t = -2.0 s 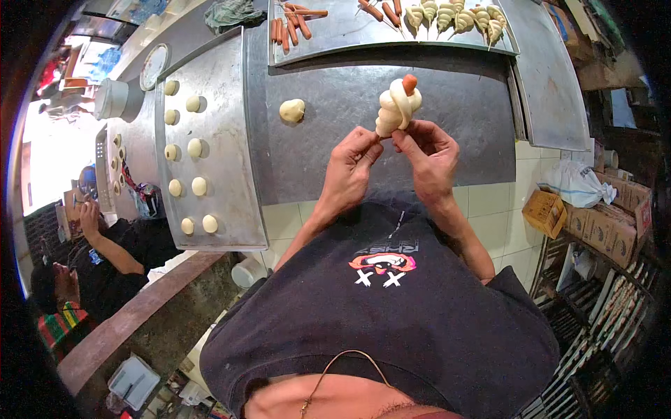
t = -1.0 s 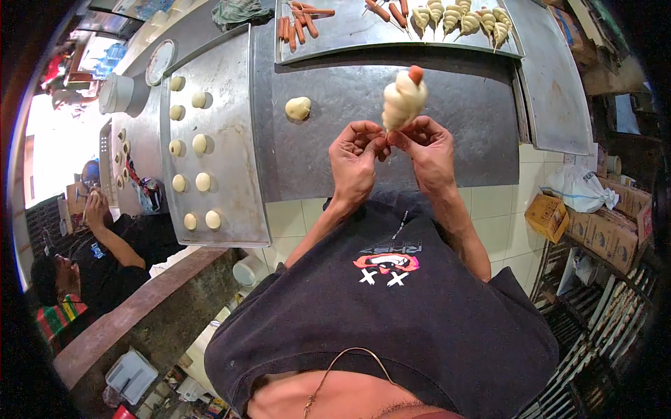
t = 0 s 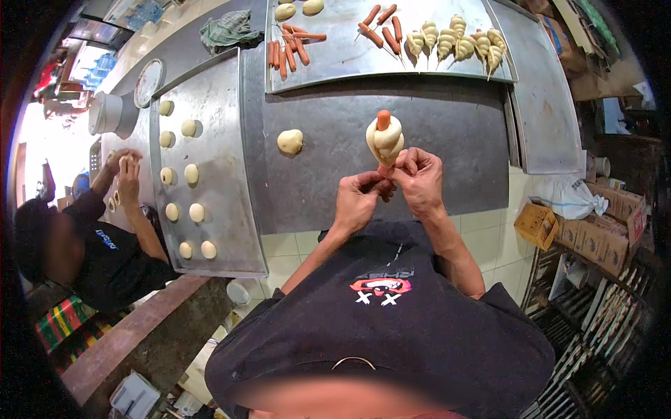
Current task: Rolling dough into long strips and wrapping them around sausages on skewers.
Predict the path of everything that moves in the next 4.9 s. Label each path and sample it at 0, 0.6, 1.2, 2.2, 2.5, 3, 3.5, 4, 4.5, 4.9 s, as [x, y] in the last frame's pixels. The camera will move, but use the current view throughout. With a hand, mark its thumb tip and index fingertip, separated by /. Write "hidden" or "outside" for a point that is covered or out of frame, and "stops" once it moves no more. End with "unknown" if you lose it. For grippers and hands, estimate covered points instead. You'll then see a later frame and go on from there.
dough-wrapped sausage on a skewer: [385, 139] [413, 27] stops
piece of pale dough: [290, 141] [292, 144] [400, 198] [390, 163] [392, 194] [390, 198] [388, 172] [385, 146] [390, 201] [391, 155]
left hand: [387, 182]/[391, 179] [297, 149]/[279, 133] [384, 203]/[392, 171] [355, 107]/[364, 97] [399, 215]/[387, 182] [373, 218]/[362, 187] [361, 164]/[346, 136] [331, 111]/[297, 96] [340, 182]/[315, 158] [348, 78]/[335, 68]
right hand: [385, 167]/[413, 175] [422, 41]/[434, 46] [404, 203]/[411, 184] [374, 110]/[390, 86] [386, 204]/[401, 176] [397, 220]/[425, 187] [409, 164]/[432, 132] unknown

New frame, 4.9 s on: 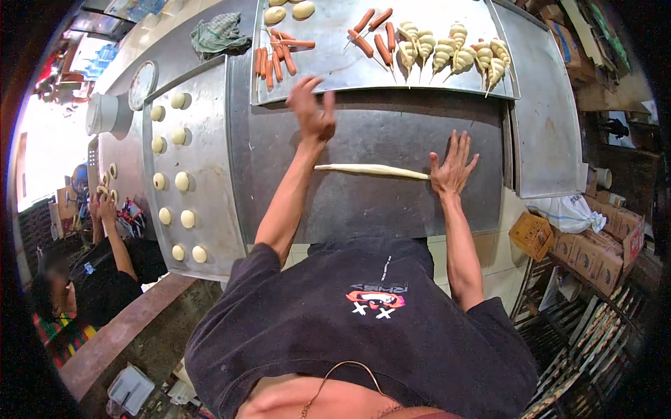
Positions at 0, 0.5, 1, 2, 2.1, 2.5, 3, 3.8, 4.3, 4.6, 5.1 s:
piece of pale dough: [377, 170] [382, 167] [374, 166] [394, 182] [382, 184] [373, 198] [366, 224] [378, 232] [379, 229] [373, 229] [345, 185]
sausage on a skewer: [361, 43] [343, 44] [279, 177] [343, 173] [346, 178] [345, 187] hidden hidden [376, 239] [373, 235] [345, 187]
left hand: [333, 91]/[320, 78] [358, 61]/[347, 59] [285, 202]/[289, 200] [333, 190]/[334, 196] [333, 196]/[332, 203] [331, 201]/[332, 208] [354, 224]/[354, 236] [368, 248]/[360, 254] [357, 248]/[350, 252] [343, 246]/[339, 253] [328, 213]/[340, 220]
right hand: [429, 154]/[455, 132] [434, 148]/[453, 133] [381, 162]/[386, 151] [354, 195]/[356, 183] [380, 181]/[378, 169] [375, 212]/[383, 201] [370, 238]/[374, 229] [384, 228]/[384, 219] [385, 218]/[392, 209] [393, 224]/[384, 215] [368, 218]/[362, 202]

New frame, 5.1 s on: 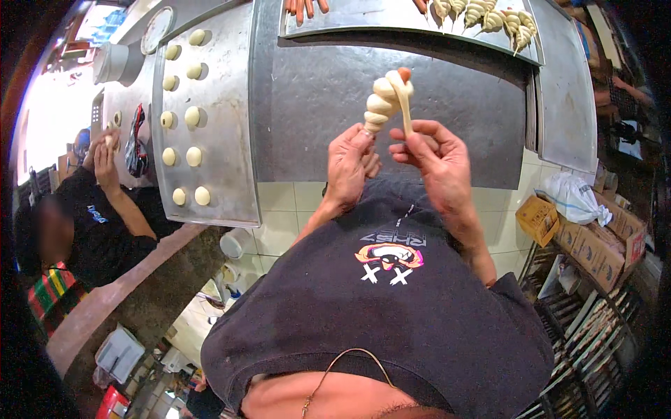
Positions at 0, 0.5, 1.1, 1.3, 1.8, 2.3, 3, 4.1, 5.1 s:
piece of pale dough: [386, 101] [403, 90] [424, 81] [436, 81] [428, 97] [414, 81] outside outside outside
sausage on a skewer: [389, 96] [404, 84] [427, 76] [437, 77] [429, 91] [414, 77] outside outside outside
piece of pale dough: hidden hidden hidden hidden hidden hidden outside outside [422, 162]
piece of pale dough: hidden hidden hidden hidden hidden hidden outside outside [327, 48]
left hand: [364, 130]/[375, 140] [395, 140]/[400, 133] [391, 125]/[387, 119] [405, 127]/[402, 114] [407, 152]/[415, 161] [410, 143]/[414, 149] [397, 81]/[394, 67] [358, 116]/[356, 109] [340, 112]/[341, 109]
right hand: [409, 135]/[402, 120] [405, 137]/[411, 119] [405, 118]/[415, 110] [411, 118]/[421, 119] [413, 130]/[437, 141] [410, 115]/[430, 115] [488, 1]/[481, 3] outside [419, 166]/[429, 146]

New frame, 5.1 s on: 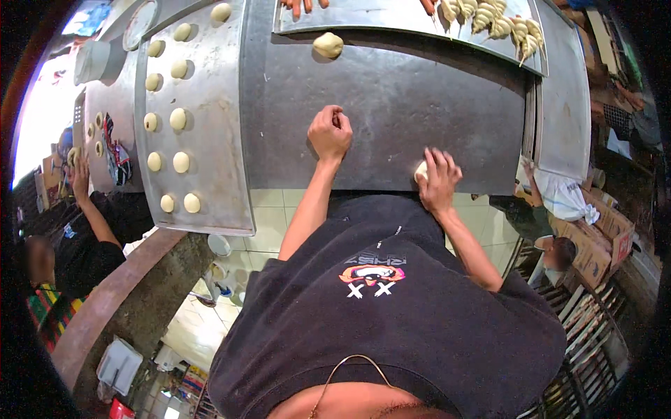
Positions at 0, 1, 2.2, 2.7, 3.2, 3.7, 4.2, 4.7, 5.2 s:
piece of pale dough: [423, 171] [414, 129] [420, 119] [411, 106] [399, 151] [404, 159] [409, 155] [404, 150] [406, 156]
sausage on a skewer: [428, 6] [428, 6] [428, 6] [428, 6] [428, 6] [428, 6] outside [345, 24] [327, 124]
left hand: [339, 113]/[339, 110] [419, 104]/[411, 83] [370, 105]/[364, 73] [348, 78]/[311, 54] [350, 141]/[323, 111] [347, 152]/[326, 121] [436, 17]/[414, 1] [357, 50]/[355, 38] [329, 145]/[331, 144]
right hand: [418, 172]/[429, 151] [404, 104]/[414, 80] [424, 109]/[457, 86] unknown

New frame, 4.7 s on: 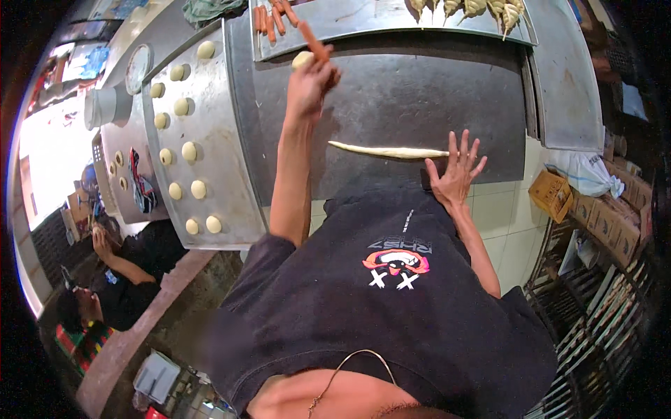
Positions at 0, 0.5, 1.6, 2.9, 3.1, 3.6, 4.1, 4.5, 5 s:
piece of pale dough: [396, 152] [405, 147] [410, 161] [381, 152] [404, 189] [405, 173] [389, 120] [383, 112] [379, 95]
sausage on a skewer: [313, 42] [323, 137] [355, 120] [381, 143] [414, 199] [407, 181] [392, 119] [385, 111] [378, 93]
left hand: [331, 63]/[330, 51] [328, 157]/[330, 156] [345, 143]/[346, 147] [355, 167]/[354, 176] [375, 197]/[371, 204] [369, 184]/[366, 187] [371, 159]/[374, 165] [365, 154]/[366, 157] [379, 163]/[378, 148]
right hand: [427, 159]/[448, 133] [343, 153]/[343, 145] [409, 180]/[420, 174] [402, 187]/[401, 179] [410, 174]/[412, 171] [412, 164]/[412, 157] [390, 163]/[385, 160] [398, 173]/[397, 165] [385, 158]/[383, 149]

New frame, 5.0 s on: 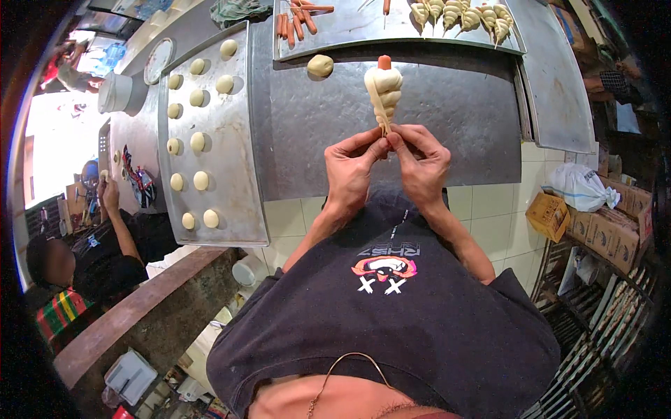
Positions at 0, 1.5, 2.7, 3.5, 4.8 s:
piece of pale dough: [384, 94] [391, 99] [404, 23] stops
piece of pale dough: [320, 66] [320, 66] [425, 171] [412, 174] [403, 156]
sausage on a skewer: [384, 89] [391, 94] [403, 21] stops
left hand: [385, 142]/[384, 130] [390, 148]/[395, 146] [413, 176]/[427, 160] [334, 148]/[336, 141] [386, 164]/[367, 133]
right hand: [391, 135]/[389, 127] [388, 126]/[412, 132] [432, 127]/[433, 124] [383, 200]/[404, 156] [415, 170]/[445, 140]

